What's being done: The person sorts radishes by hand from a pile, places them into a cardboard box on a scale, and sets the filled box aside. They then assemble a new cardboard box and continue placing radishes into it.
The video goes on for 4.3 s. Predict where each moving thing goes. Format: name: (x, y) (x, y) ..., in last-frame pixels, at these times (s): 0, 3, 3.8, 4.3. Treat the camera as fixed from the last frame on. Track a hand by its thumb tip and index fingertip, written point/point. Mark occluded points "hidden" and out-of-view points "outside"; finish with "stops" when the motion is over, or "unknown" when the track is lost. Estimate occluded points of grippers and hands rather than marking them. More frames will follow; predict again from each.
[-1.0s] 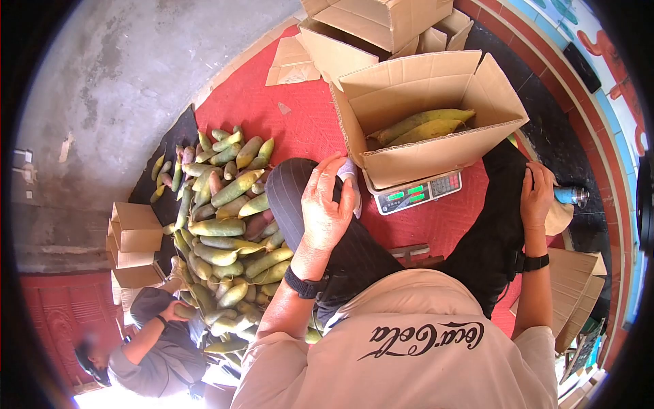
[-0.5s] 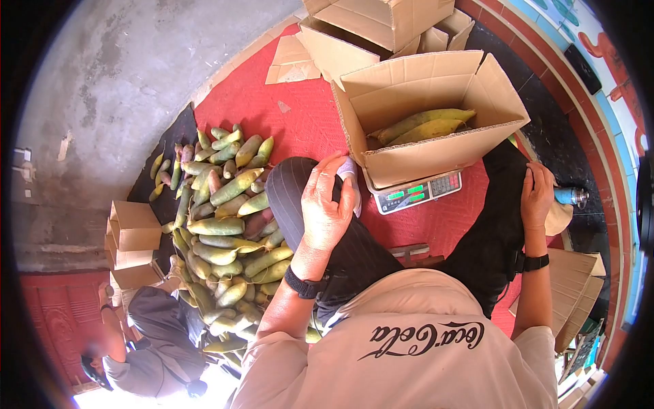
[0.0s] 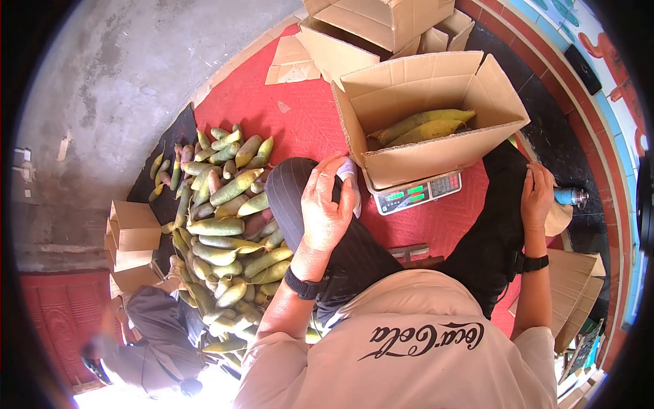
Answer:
left hand: (342, 180)/(343, 159) (341, 180)/(343, 160) (263, 227)/(261, 221) (316, 265)/(305, 252)

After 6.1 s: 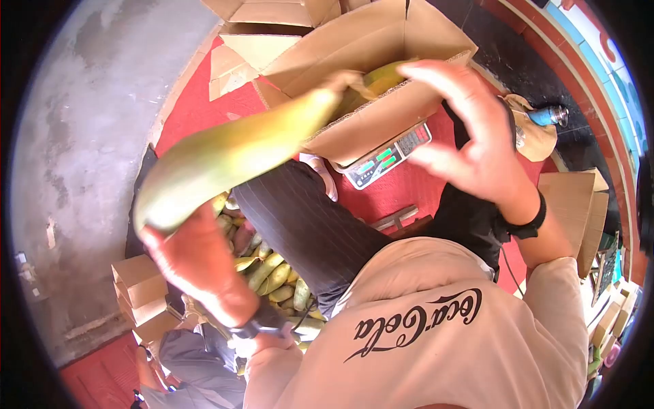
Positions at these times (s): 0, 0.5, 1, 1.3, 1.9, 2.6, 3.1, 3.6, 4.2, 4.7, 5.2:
large green radish with yellow tip and thin root: (235, 153) (364, 45) (374, 66) stops
green radish with yellow end: (259, 205) (259, 205) (259, 205) (259, 205) (246, 193) (346, 108) (353, 89) (340, 100) stops
left hand: (143, 232)/(155, 184) (192, 202)/(187, 181) (266, 221)/(262, 218) (284, 193)/(272, 186) (239, 200)/(228, 204) (272, 127)/(257, 104) (282, 131)/(271, 112) (278, 136)/(275, 121) (275, 132)/(275, 120) (233, 149)/(235, 136) (267, 232)/(266, 230)
right hand: (415, 142)/(413, 74) (413, 67)/(415, 30) (417, 49)/(411, 40) (456, 63)/(451, 56) (455, 79)/(451, 72) (390, 121)/(370, 71) (381, 64)/(367, 48) (461, 79)/(458, 69) (479, 107)/(479, 103) stops

